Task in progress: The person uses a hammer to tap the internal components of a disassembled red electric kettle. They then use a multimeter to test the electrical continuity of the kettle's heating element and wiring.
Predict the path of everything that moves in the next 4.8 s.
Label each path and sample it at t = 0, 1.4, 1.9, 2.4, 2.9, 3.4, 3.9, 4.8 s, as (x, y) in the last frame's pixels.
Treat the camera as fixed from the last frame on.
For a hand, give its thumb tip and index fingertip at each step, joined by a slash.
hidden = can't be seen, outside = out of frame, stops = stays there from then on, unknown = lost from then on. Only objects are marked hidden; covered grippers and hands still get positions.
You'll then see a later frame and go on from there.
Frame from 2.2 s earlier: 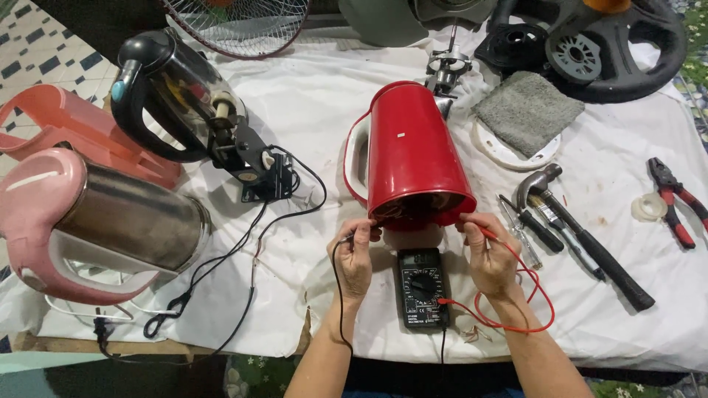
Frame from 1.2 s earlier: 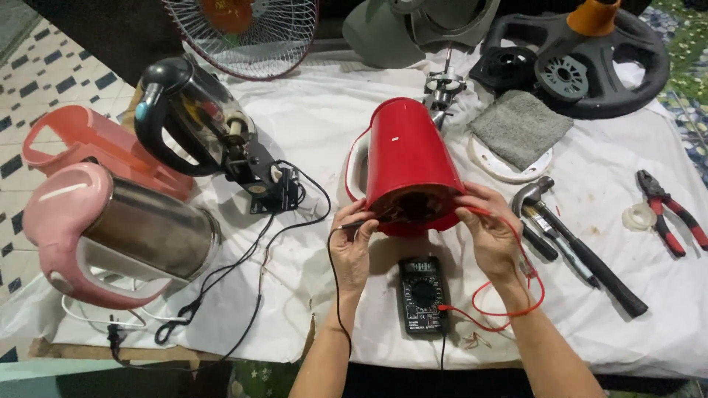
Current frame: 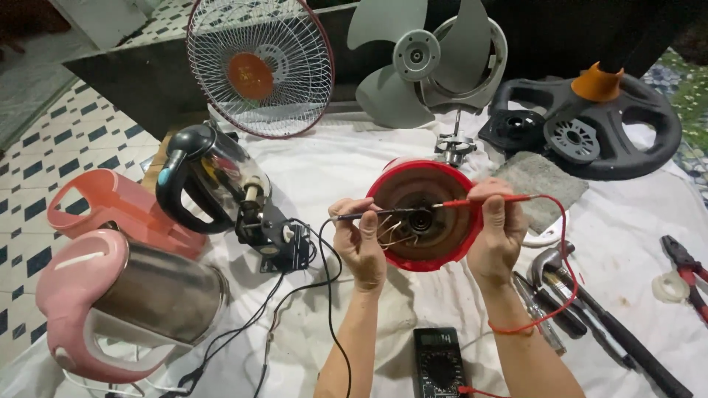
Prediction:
black multimeter probe: (365, 214) (367, 221) (364, 227) (368, 231) (373, 231) (377, 230) (382, 232) (386, 234)
red multimeter probe: (478, 201) (476, 204) (476, 209) (484, 212) (489, 213) (479, 220) (473, 222) (470, 222)
left hand: (369, 210)/(373, 202) (360, 215)/(371, 219) (360, 218)/(371, 227) (369, 222)/(379, 236) (376, 220)/(385, 231) (381, 220)/(387, 231) (387, 221)/(389, 234) (394, 221)/(392, 237)
right hand: (500, 194)/(473, 197) (473, 197)/(463, 200) (475, 202)/(462, 208) (482, 202)/(470, 214) (482, 202)/(471, 217) (466, 209)/(463, 222) (457, 214)/(455, 226) (451, 216)/(456, 229)

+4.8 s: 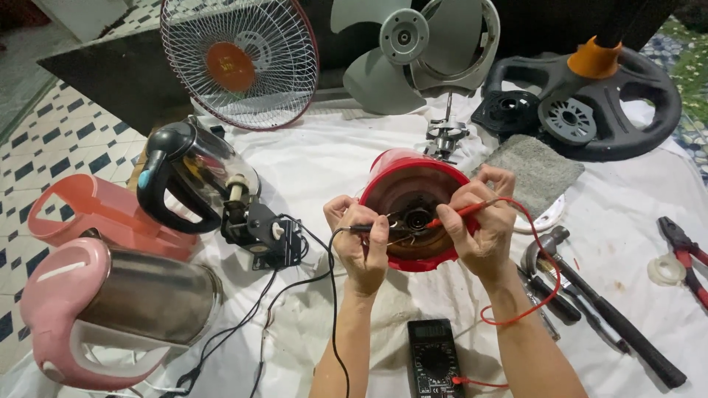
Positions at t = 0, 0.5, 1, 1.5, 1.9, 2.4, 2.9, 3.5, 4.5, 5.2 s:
red electric kettle: (416, 208) (417, 207) (419, 217) (418, 229) (408, 227) stops
black multimeter probe: (374, 229) (364, 225) (372, 241) (391, 287) (380, 296) (358, 304) (358, 298) (366, 304) (368, 299) (358, 299)
red multimeter probe: (460, 213) (465, 209) (468, 225) (487, 278) (466, 290) (491, 296) (485, 294) (467, 297) (437, 287) (466, 294)
left hand: (381, 216)/(381, 232) (371, 213)/(375, 227) (380, 235)/(382, 240) (410, 284)/(404, 280) (399, 292)/(390, 289) (370, 296)/(374, 296) (369, 288)/(368, 285) (376, 294)/(375, 290) (376, 294)/(373, 285) (365, 292)/(366, 287)
right hand: (441, 208)/(447, 220) (448, 198)/(453, 214) (453, 217)/(457, 224) (462, 279)/(462, 269) (446, 293)/(451, 281) (485, 289)/(481, 287) (473, 290)/(465, 277) (467, 297)/(452, 287) (440, 298)/(431, 285) (459, 288)/(451, 280)

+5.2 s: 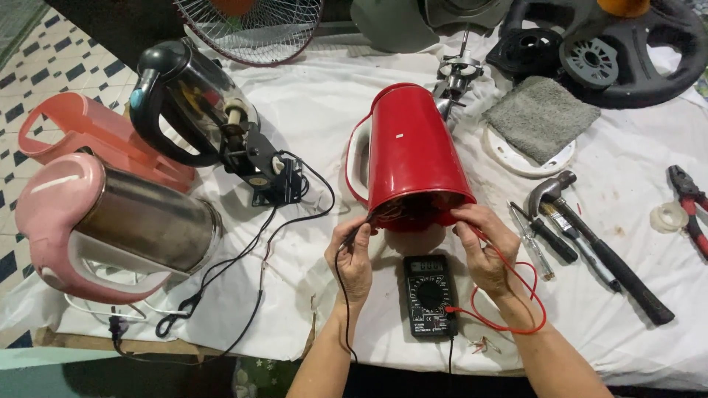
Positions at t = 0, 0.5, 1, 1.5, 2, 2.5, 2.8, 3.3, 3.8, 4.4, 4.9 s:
black multimeter probe: (357, 229) (357, 230) (357, 230) (369, 243) (382, 245) (381, 244) (382, 243) (380, 244) (373, 242) (361, 236) (360, 237)
red multimeter probe: (467, 224) (471, 228) (472, 230) (474, 235) (472, 235) (456, 236) (453, 236) (452, 236) (451, 242) (449, 247) (461, 241)
left hand: (365, 222)/(366, 217) (360, 224)/(364, 222) (358, 226)/(363, 228) (377, 232)/(379, 235) (399, 234)/(401, 229) (398, 234)/(400, 228) (399, 233)/(400, 227) (396, 233)/(397, 229) (388, 232)/(391, 231) (369, 224)/(375, 228) (370, 225)/(376, 231)
right hand: (460, 219)/(452, 212) (462, 222)/(454, 217) (465, 223)/(458, 217) (472, 227)/(463, 229) (467, 227)/(458, 227) (454, 235)/(445, 230) (449, 236)/(440, 230) (449, 239)/(441, 231) (443, 240)/(434, 234) (435, 238)/(428, 235) (449, 236)/(442, 233)

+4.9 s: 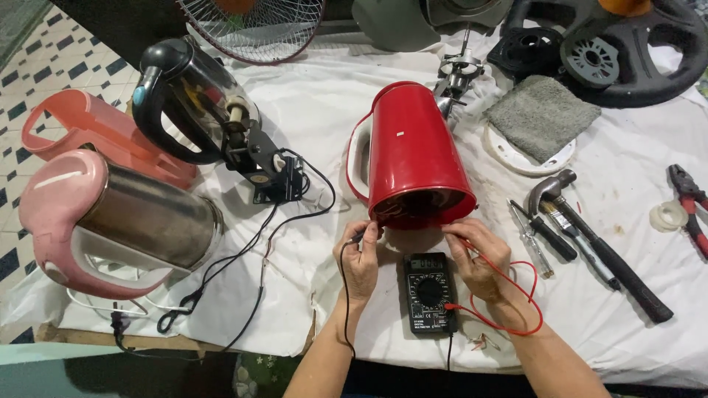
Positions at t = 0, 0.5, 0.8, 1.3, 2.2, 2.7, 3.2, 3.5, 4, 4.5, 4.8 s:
black multimeter probe: (361, 234) (366, 234) (363, 236) (367, 234) (351, 276) (356, 273) (366, 272) stops
red multimeter probe: (460, 238) (458, 235) (457, 231) (452, 231) (531, 257) (517, 253) stops
clear-handled tester screwdriver: (531, 242) (531, 242) (531, 242) (531, 242) (531, 242) (531, 242) (532, 233) (502, 239) (406, 234) (405, 234) (399, 234)
left hand: (370, 222)/(376, 228) (385, 223)/(386, 228) (378, 224)/(384, 224) (383, 226)/(384, 224) (359, 286)/(363, 275) (355, 295)/(360, 275) (365, 249)/(358, 226) (377, 217)/(362, 179) stops
right hand: (448, 233)/(441, 230) (452, 229)/(445, 226) (461, 234)/(451, 229) (460, 234)/(451, 226) (542, 274)/(528, 265) (570, 269)/(542, 252) (529, 247)/(544, 245) (511, 255)/(512, 245) (411, 243)/(408, 233) (400, 237)/(398, 230) (395, 236)/(394, 230)

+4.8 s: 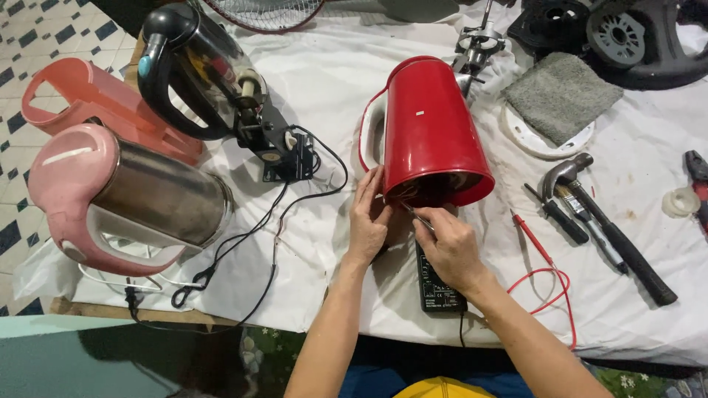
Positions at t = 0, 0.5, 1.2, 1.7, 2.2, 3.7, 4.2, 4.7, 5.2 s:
clear-handled tester screwdriver: (423, 219) (420, 218) (432, 225) (433, 226) (440, 227) (450, 218) (452, 217) (462, 213) (464, 218)
right hand: (415, 219)/(414, 214) (413, 220)/(413, 215) (420, 218)/(422, 216) (423, 222)/(424, 221) (439, 228)/(437, 225) (449, 219)/(447, 214) (435, 215)/(435, 203) (444, 205)/(447, 198) (446, 211)/(449, 207)

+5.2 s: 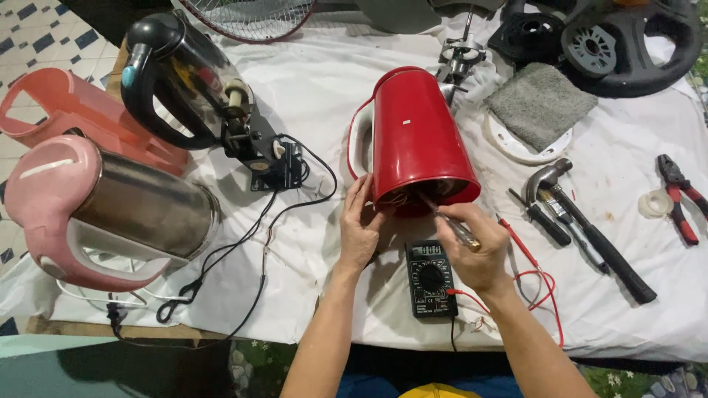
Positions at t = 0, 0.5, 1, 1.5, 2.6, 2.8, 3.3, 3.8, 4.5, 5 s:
clear-handled tester screwdriver: (454, 223) (481, 229) (483, 225) (482, 225) (485, 226) (482, 224) (464, 221) (458, 222) (497, 221) (484, 236)
left hand: (392, 207)/(370, 174) (389, 206)/(368, 174) (388, 207)/(369, 173) (390, 206)/(369, 175) (388, 205)/(369, 174) (388, 205)/(370, 174) (388, 205)/(370, 174) (384, 202)/(369, 173) (372, 178)/(369, 151) (383, 184)/(370, 164)
right hand: (436, 217)/(439, 213) (464, 215)/(465, 213) (464, 211)/(465, 210) (462, 212)/(464, 209) (464, 213)/(467, 211) (462, 213)/(462, 208) (447, 212)/(449, 206) (441, 218)/(444, 210) (479, 212)/(486, 204) (462, 225)/(464, 220)

